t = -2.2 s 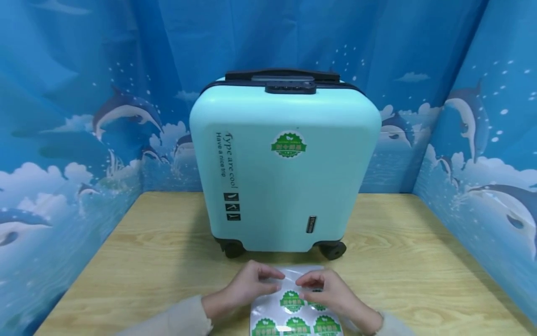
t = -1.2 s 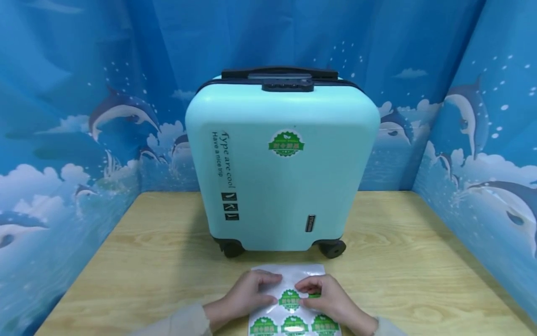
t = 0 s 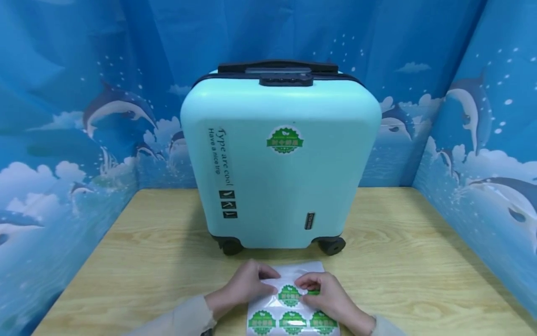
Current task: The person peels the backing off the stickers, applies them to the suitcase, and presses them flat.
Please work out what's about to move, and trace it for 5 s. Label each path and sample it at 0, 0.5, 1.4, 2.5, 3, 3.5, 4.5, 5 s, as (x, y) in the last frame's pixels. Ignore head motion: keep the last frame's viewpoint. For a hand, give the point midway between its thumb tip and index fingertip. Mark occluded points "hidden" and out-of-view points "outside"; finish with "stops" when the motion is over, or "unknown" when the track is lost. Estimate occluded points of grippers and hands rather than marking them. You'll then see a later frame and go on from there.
left hand: (278, 286) (277, 282) (278, 277) (281, 274) (282, 276) (284, 279) (280, 274) (281, 272)
right hand: (296, 292) (296, 292) (295, 280) (288, 282) stops

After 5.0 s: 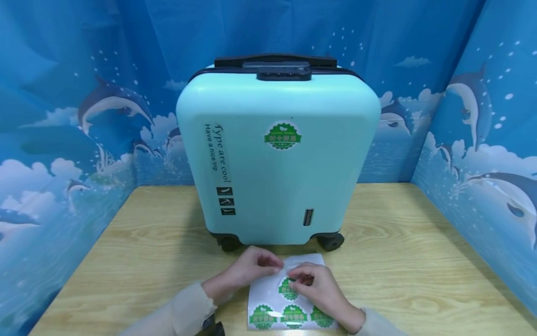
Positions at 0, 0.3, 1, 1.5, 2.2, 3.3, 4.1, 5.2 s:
left hand: (280, 269) (279, 273) (269, 279) (266, 269) (266, 264) (273, 274) (276, 280) (278, 280)

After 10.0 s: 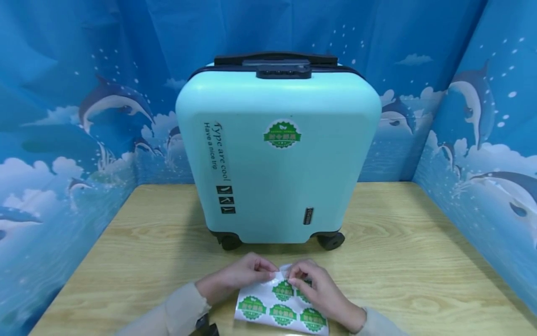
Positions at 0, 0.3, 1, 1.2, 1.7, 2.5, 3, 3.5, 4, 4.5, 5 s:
round green sticker: (283, 291) (284, 292) (286, 289) (285, 289) (287, 284) (288, 279) (288, 273) (290, 259) (286, 239) (283, 215) (283, 195)
left hand: (276, 277) (277, 277) (276, 275) (275, 274) (270, 272) (269, 267) (272, 261) (276, 255) (276, 239) (269, 216) (269, 195)
right hand: (286, 281) (284, 280) (288, 279) (288, 279) (292, 275) (293, 271) (294, 264) (290, 249) (290, 229) (298, 215) (297, 198)

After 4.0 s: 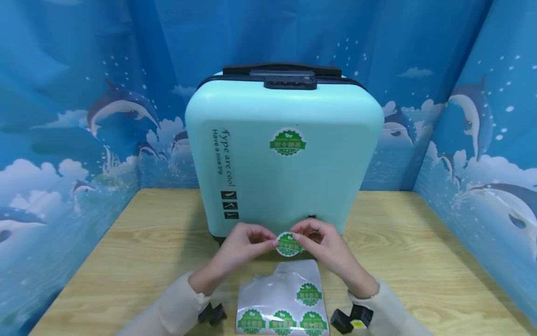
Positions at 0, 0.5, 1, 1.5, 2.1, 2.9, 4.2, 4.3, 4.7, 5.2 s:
round green sticker: (289, 245) (286, 221) (286, 201) (286, 179) (285, 172) stops
left hand: (278, 244) (272, 222) (273, 200) (271, 180) (274, 176) (271, 173) (265, 170) (268, 170) (280, 166) (293, 166)
right hand: (292, 234) (300, 221) (300, 204) (300, 184) (296, 178) (297, 175) stops

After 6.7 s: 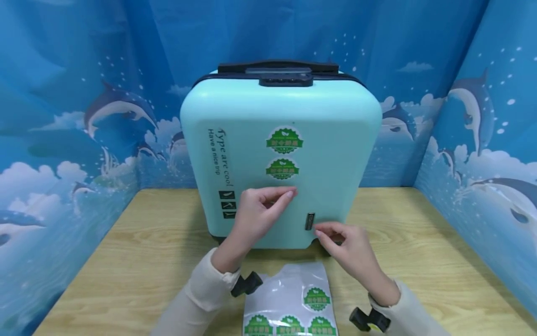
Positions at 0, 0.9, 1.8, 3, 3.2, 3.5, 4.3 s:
white sticker backing sheet: (289, 302) (289, 302) (289, 302) (280, 290) (278, 288) (275, 288) (279, 284)
left hand: (294, 193) (306, 243) (321, 276) (317, 281) (317, 281) (318, 279) (310, 273)
right hand: (314, 230) (329, 274) (328, 282) (319, 282) (316, 280) stops

